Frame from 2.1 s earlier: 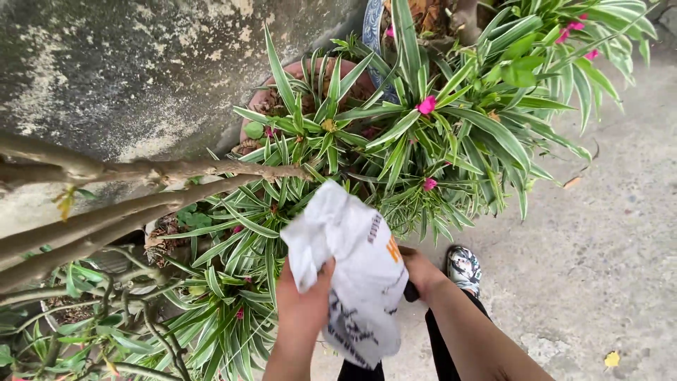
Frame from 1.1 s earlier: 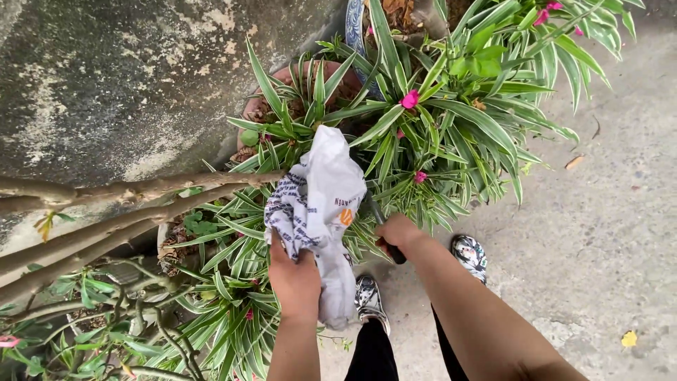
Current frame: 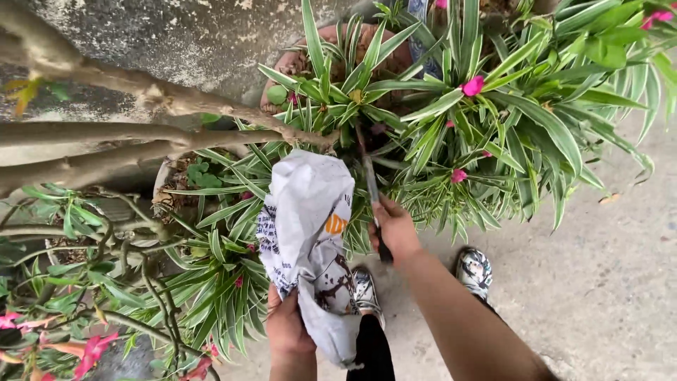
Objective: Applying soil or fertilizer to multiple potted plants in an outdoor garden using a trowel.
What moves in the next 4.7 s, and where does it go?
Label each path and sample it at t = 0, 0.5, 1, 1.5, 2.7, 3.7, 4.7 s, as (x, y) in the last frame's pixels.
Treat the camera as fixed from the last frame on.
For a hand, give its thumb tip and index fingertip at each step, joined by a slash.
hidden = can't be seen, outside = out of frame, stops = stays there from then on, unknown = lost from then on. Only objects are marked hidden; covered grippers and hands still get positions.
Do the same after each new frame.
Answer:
white printed fertilizer bag: (312, 249) (314, 243) (337, 221) (455, 162) outside outside outside
long-handled metal trowel: (372, 188) (378, 214) (501, 269) (614, 286) outside outside outside
left hand: (298, 286)/(285, 264) (296, 289)/(285, 262) (307, 277)/(295, 245) (402, 248)/(390, 188) outside outside unknown
right hand: (379, 203)/(378, 193) (382, 230)/(379, 231) (520, 338)/(511, 311) (624, 342)/(632, 321) outside outside outside

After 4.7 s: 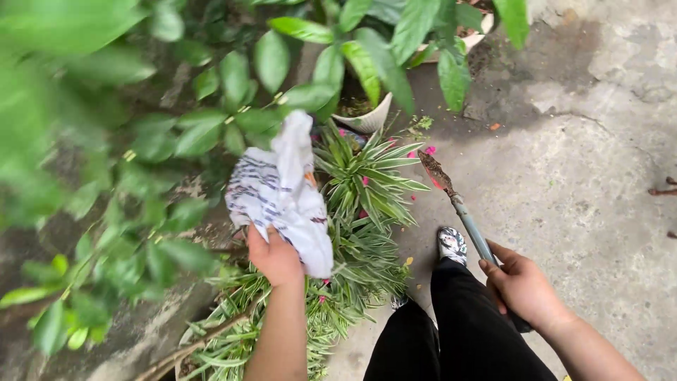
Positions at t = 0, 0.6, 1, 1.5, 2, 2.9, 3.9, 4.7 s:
white printed fertilizer bag: (286, 199) (295, 307) outside outside outside outside outside outside
long-handled metal trowel: (470, 224) (413, 254) (386, 295) outside outside outside outside outside
left hand: (273, 225)/(260, 208) (300, 359)/(271, 345) outside outside outside outside outside outside
right hand: (478, 263)/(479, 245) (437, 275)/(436, 273) (406, 305)/(405, 299) outside unknown

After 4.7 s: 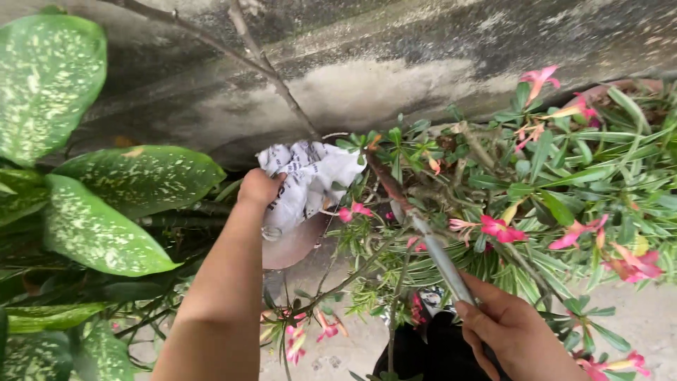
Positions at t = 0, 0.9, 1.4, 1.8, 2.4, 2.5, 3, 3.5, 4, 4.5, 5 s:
white printed fertilizer bag: (305, 180) (268, 201) (253, 221) (250, 223) (249, 222) (248, 224) (258, 215) (251, 217) (252, 213) (242, 213) (241, 213)
long-handled metal trowel: (437, 252) (429, 237) (350, 186) (340, 189) (338, 192) (339, 196) (357, 188) (355, 176) (346, 193) (337, 197) (332, 188)
left hand: (285, 167)/(271, 167) (236, 213)/(238, 207) (220, 247)/(222, 238) (216, 247)/(217, 239) (216, 249)/(218, 240) (218, 247)/(221, 239) (223, 243)/(227, 234) (218, 242)/(221, 233) (216, 239)/(219, 228) (205, 244)/(208, 234) (208, 242)/(211, 234)
right hand: (457, 312)/(446, 279) (443, 270)/(443, 271) (366, 199)/(372, 205) (355, 207)/(356, 206) (345, 210)/(347, 213) (348, 215)/(349, 217) (361, 200)/(363, 206) (356, 185)/(357, 189) (345, 205)/(351, 213) (339, 213)/(342, 217) (337, 205)/(339, 205)

